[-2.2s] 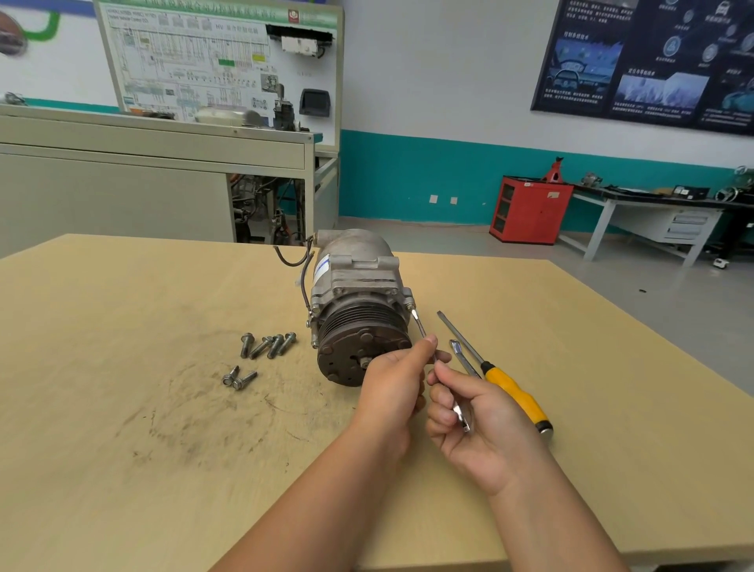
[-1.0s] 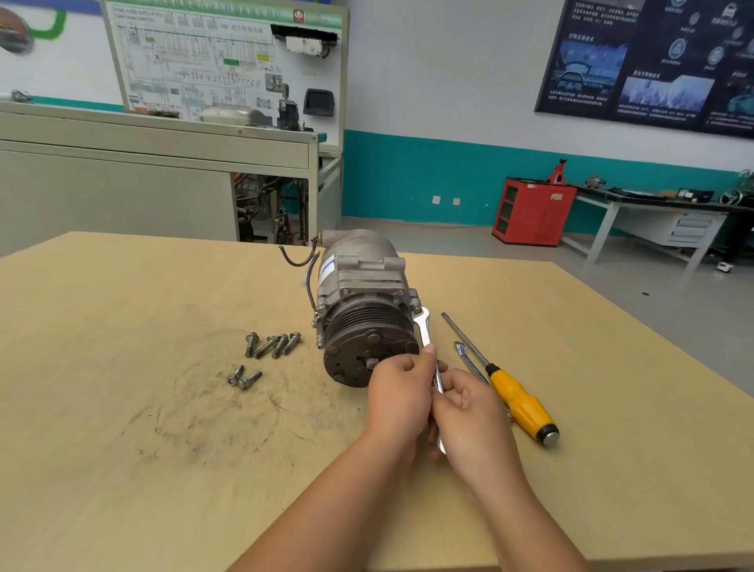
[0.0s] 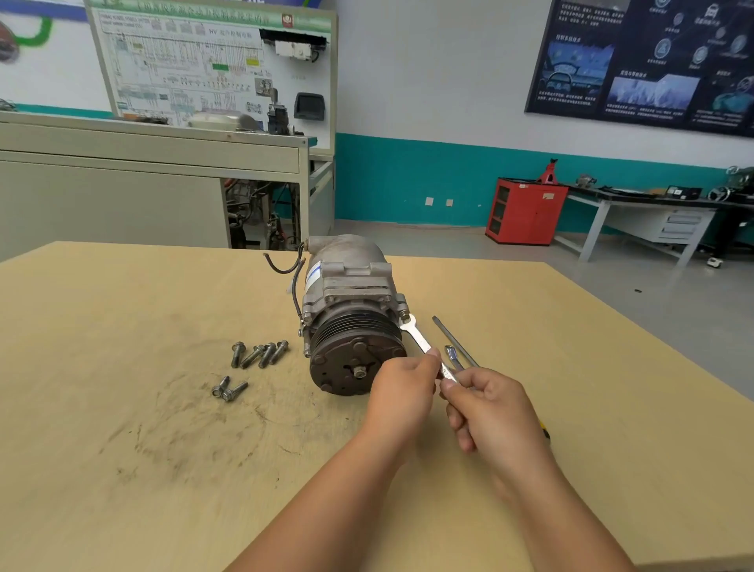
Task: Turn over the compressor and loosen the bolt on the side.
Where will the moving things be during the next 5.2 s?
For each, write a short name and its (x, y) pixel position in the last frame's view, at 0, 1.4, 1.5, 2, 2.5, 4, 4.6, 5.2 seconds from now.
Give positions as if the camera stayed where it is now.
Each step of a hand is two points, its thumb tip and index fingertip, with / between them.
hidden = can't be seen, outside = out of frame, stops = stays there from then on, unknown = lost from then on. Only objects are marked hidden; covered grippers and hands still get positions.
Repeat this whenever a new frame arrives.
silver open-end wrench: (443, 369) (426, 376) (425, 378) (433, 373) (437, 375) (428, 377) (442, 372) (441, 373)
left hand: (436, 347)/(419, 381) (419, 345)/(453, 369) (420, 348)/(456, 374) (427, 350)/(443, 388) (429, 345)/(456, 376) (429, 341)/(446, 371) (426, 338)/(458, 371) (432, 342)/(457, 374)
right hand: (442, 380)/(442, 398) (412, 382)/(406, 386) (416, 386)/(400, 397) (435, 380)/(422, 395) (443, 378)/(432, 411) (428, 399)/(433, 411) (446, 386)/(442, 405) (453, 379)/(432, 403)

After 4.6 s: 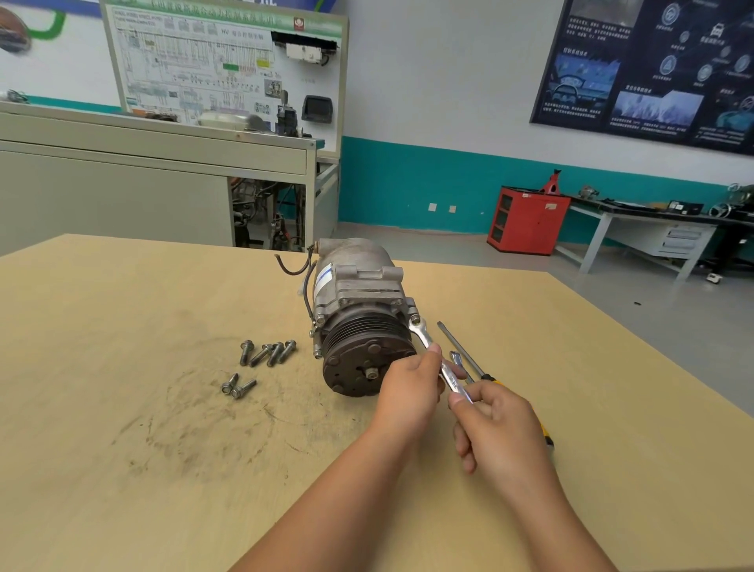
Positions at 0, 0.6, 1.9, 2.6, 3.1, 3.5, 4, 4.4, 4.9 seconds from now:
silver open-end wrench: (449, 376) (449, 377) (454, 374) (447, 374) (434, 382) (446, 379) (454, 373) (448, 377) (439, 383)
left hand: (434, 342)/(464, 375) (440, 347)/(464, 379) (444, 340)/(461, 382) (432, 345)/(458, 381) (450, 343)/(457, 383) (436, 343)/(465, 379) (450, 338)/(438, 380) (433, 342)/(462, 376) (438, 341)/(459, 384)
right hand: (453, 390)/(448, 409) (460, 383)/(439, 406) (460, 390)/(439, 382) (460, 384)/(439, 390) (433, 398)/(419, 395) (447, 395)/(449, 420) (462, 379)/(450, 372) (442, 387)/(432, 400) (441, 392)/(430, 368)

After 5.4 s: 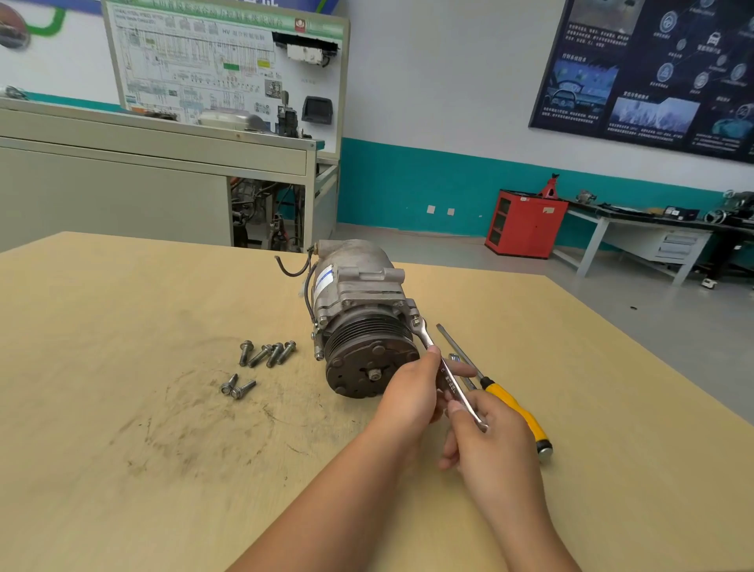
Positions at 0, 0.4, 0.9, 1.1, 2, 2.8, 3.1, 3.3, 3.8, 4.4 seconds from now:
silver open-end wrench: (449, 376) (449, 382) (458, 370) (464, 368) (458, 368) (451, 375) (444, 382) (441, 384) (443, 381) (456, 373)
left hand: (435, 345)/(480, 375) (446, 344)/(445, 393) (457, 342)/(444, 392) (458, 344)/(448, 398) (449, 350)/(437, 380) (442, 343)/(436, 392) (431, 346)/(459, 379) (429, 344)/(460, 378) (444, 346)/(453, 383) (459, 341)/(451, 385)
right hand: (450, 399)/(436, 415) (451, 401)/(432, 421) (475, 392)/(455, 409) (481, 386)/(461, 399) (470, 385)/(450, 401) (456, 390)/(442, 403) (448, 390)/(441, 403) (438, 391)/(425, 406) (441, 397)/(434, 383) (464, 387)/(464, 408)

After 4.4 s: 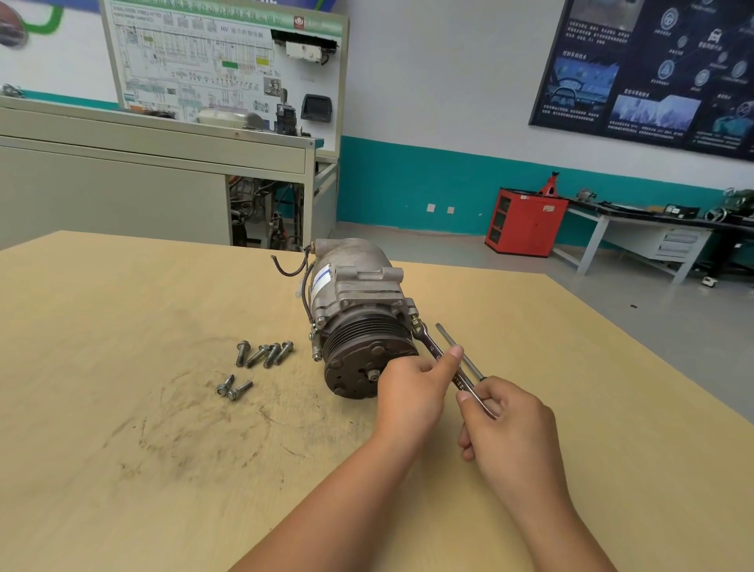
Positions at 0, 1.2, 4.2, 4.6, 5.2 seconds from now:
silver open-end wrench: (456, 374) (445, 381) hidden hidden (298, 400)
short steel hex bolt: (416, 322) (416, 322) hidden (246, 387) hidden
left hand: (459, 342)/(450, 385) (440, 344)/(463, 380) unknown
right hand: (464, 388)/(464, 409) (446, 400)/(452, 413) (245, 368)/(256, 383) (416, 392)/(404, 377) (280, 418)/(260, 434)

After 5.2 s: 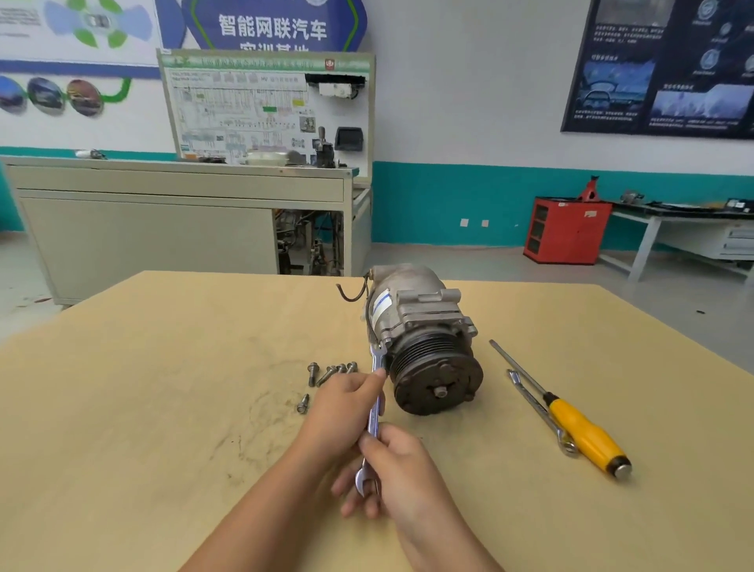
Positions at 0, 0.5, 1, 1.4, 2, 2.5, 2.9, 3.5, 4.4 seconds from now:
silver open-end wrench: (373, 419) (383, 419) (385, 417) (385, 419) (387, 414) (388, 415) (389, 415) (385, 414) (394, 410)
left hand: (382, 365)/(377, 412) (394, 367)/(389, 415) (393, 364)/(389, 409) (392, 366)/(389, 415) (394, 363)/(390, 408) (401, 372)/(391, 415) (401, 373)/(383, 418) (398, 369)/(375, 412) (403, 372)/(379, 417)
right hand: (359, 435)/(343, 450) (372, 435)/(358, 455) (375, 432)/(362, 454) (377, 433)/(362, 454) (376, 428)/(361, 448) (378, 433)/(371, 460) (380, 434)/(371, 458) (374, 431)/(366, 456) (391, 423)/(379, 425)

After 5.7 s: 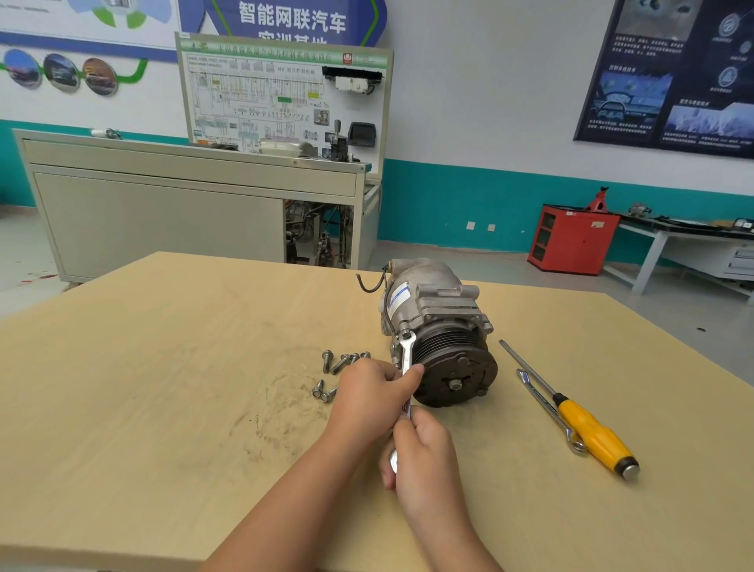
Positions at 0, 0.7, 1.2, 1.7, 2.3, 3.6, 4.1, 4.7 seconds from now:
right hand: (399, 418)/(389, 439) (398, 416)/(387, 440) (408, 410)/(395, 422) (406, 415)/(398, 442) (403, 414)/(391, 442) (403, 406)/(384, 425) (401, 406)/(379, 424) (403, 405)/(374, 414)

